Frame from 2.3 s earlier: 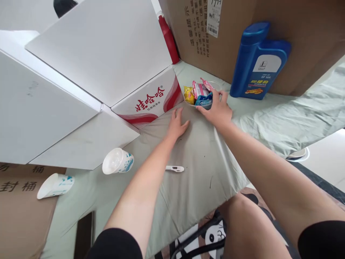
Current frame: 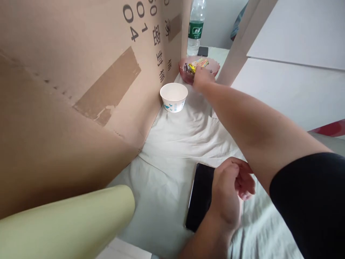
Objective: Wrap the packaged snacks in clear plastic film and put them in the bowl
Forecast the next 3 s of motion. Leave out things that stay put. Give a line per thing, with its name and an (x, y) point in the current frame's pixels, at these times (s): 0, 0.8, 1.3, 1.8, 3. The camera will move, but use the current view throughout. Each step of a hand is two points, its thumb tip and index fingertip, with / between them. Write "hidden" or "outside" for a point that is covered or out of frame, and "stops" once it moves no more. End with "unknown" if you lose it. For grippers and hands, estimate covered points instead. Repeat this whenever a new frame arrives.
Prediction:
pink plastic bowl: (198, 70) (195, 45) outside outside outside
white paper cup with teal print: (286, 146) (286, 146) (286, 146) (286, 146) (303, 147)
bundle of brown snack packets: hidden (178, 42) (305, 160) outside outside
clear plastic film sheet: hidden hidden (305, 160) outside outside
yellow snack packets in film: (197, 65) (199, 33) hidden outside outside
left hand: (237, 167)/(243, 174) (285, 194)/(286, 205) (301, 218)/(297, 230) (310, 211)/(304, 218) (316, 221)/(310, 227)
right hand: (192, 81)/(193, 79) (204, 72)/(204, 74) outside outside (303, 163)/(279, 141)

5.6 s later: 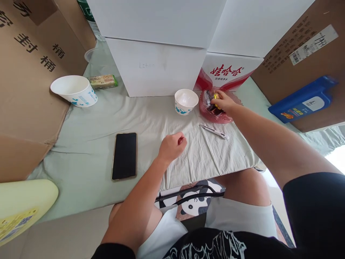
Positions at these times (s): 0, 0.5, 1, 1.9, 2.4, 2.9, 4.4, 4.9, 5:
white utility knife: (215, 132) (215, 132) (215, 132) (215, 132) (215, 132) (215, 132) (209, 131) (191, 137) (195, 139)
bundle of brown snack packets: (209, 101) (219, 82) (139, 104) (183, 132) (201, 133) (193, 136) hidden (181, 128) (177, 126)
clear plastic film sheet: (209, 101) (217, 81) (138, 104) (183, 131) (200, 132) (192, 135) hidden (180, 127) (176, 126)
yellow snack packets in film: (215, 97) (238, 70) (152, 98) (153, 106) stops
single brown snack packet: (217, 110) (228, 98) (157, 119) stops
left hand: (184, 139)/(183, 145) (186, 141)/(184, 146) (142, 117)/(143, 118) (181, 142)/(180, 125) (197, 137)/(190, 122) (194, 140)/(180, 122) unknown
right hand: (210, 102)/(213, 92) (225, 86)/(233, 62) (145, 110)/(140, 91) (194, 133)/(189, 122) (202, 141)/(204, 137) (197, 144)/(199, 133) (211, 137)/(212, 134) (198, 143)/(191, 136) (202, 144)/(195, 137)

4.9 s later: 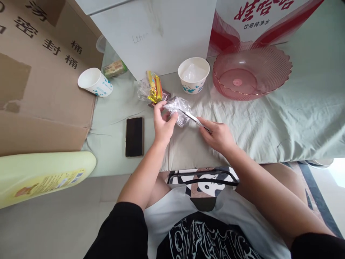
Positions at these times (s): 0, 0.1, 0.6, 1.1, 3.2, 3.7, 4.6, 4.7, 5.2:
white utility knife: (195, 120) (201, 123) (231, 111) stops
bundle of brown snack packets: (179, 112) (175, 109) (194, 123) (193, 120) hidden (223, 119) (240, 84) stops
clear plastic film sheet: (177, 110) (174, 109) (190, 121) (179, 119) (197, 132) (191, 132) (187, 129) (180, 138) (190, 138)
left hand: (178, 112)/(165, 103) (172, 109)/(160, 103) (180, 113)/(175, 113) (169, 116)/(166, 111) (180, 122)/(173, 129) (166, 116)/(163, 124) (170, 120)/(166, 126) (176, 127)/(170, 132) (163, 116)/(165, 120)
right hand: (202, 128)/(196, 119) (208, 128)/(201, 121) (222, 123)/(216, 109) (224, 122)/(220, 122) unknown

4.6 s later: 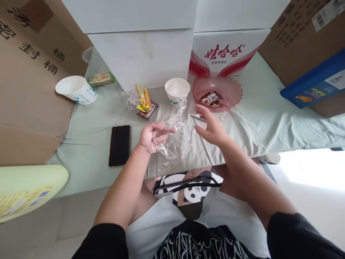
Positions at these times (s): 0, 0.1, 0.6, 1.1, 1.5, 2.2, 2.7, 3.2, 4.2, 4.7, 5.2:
clear plastic film sheet: (176, 133) (170, 141) (179, 140) (183, 124) (182, 133) (183, 139) (212, 165) (181, 134) (189, 139) (188, 127) (193, 124)
left hand: (161, 125)/(156, 131) (166, 131)/(161, 136) (155, 121)/(156, 126) (156, 113)/(152, 115) (155, 117)/(150, 114) (151, 126)/(145, 131) (177, 135)/(172, 140) (156, 110)/(174, 115) (173, 123)/(169, 131) (180, 129)/(175, 125) (168, 121)/(163, 120)
right hand: (197, 122)/(196, 102) (189, 136)/(192, 110) (198, 125)/(200, 134) (211, 111)/(207, 121) (213, 113)/(213, 118) (217, 123)/(216, 126) (201, 132)/(183, 143) (193, 129)/(195, 129) (213, 131)/(202, 124) (198, 129)/(194, 126) (199, 127)/(200, 121)

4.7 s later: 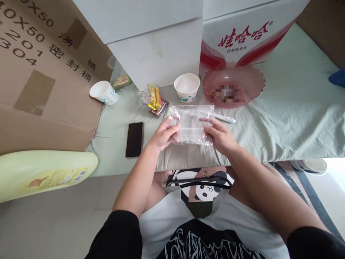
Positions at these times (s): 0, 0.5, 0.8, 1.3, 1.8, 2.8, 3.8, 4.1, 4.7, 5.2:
clear plastic film sheet: (191, 125) (198, 121) (207, 121) (179, 78) (188, 87) stops
yellow snack packets in film: (154, 98) (154, 98) (154, 98) (154, 98) (156, 97) (159, 96) (179, 102) (194, 123) (186, 124) (186, 124)
left hand: (182, 127)/(180, 123) (173, 119)/(168, 117) (211, 127)/(203, 116) (177, 78)/(176, 77) (194, 87)/(193, 82) (159, 102)/(150, 88) (159, 103)/(168, 104) (177, 119)/(187, 120) (181, 122)/(181, 122) (194, 137)/(193, 124)
right hand: (201, 127)/(199, 124) (204, 125)/(208, 118) (209, 124)/(211, 126) (223, 110)/(215, 113) (202, 114)/(200, 120) (200, 123)/(198, 127) (198, 121)/(196, 112) (201, 119)/(200, 114) (189, 131)/(192, 130) (193, 128)/(191, 126)

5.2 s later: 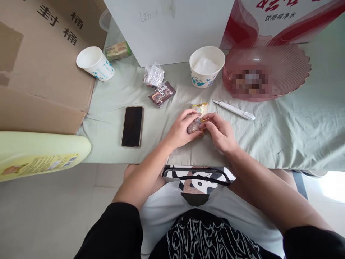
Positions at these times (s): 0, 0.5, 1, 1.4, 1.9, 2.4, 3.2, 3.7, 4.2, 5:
white utility knife: (234, 110) (234, 110) (234, 110) (234, 110) (234, 110) (234, 110) (234, 110) (234, 110) (227, 106) (197, 120)
yellow snack packets in film: (198, 117) (205, 113) (204, 118) (208, 114) (205, 118) (205, 128) (205, 113) (196, 108) (183, 102) (182, 100)
left hand: (203, 133)/(204, 117) (201, 128)/(206, 123) (201, 129)/(189, 103) (198, 137)/(186, 98) (201, 138)/(191, 101) (202, 147)/(202, 114) (204, 132)/(201, 108) (193, 119)/(198, 111) (183, 111)/(187, 111) (185, 111)/(174, 103)

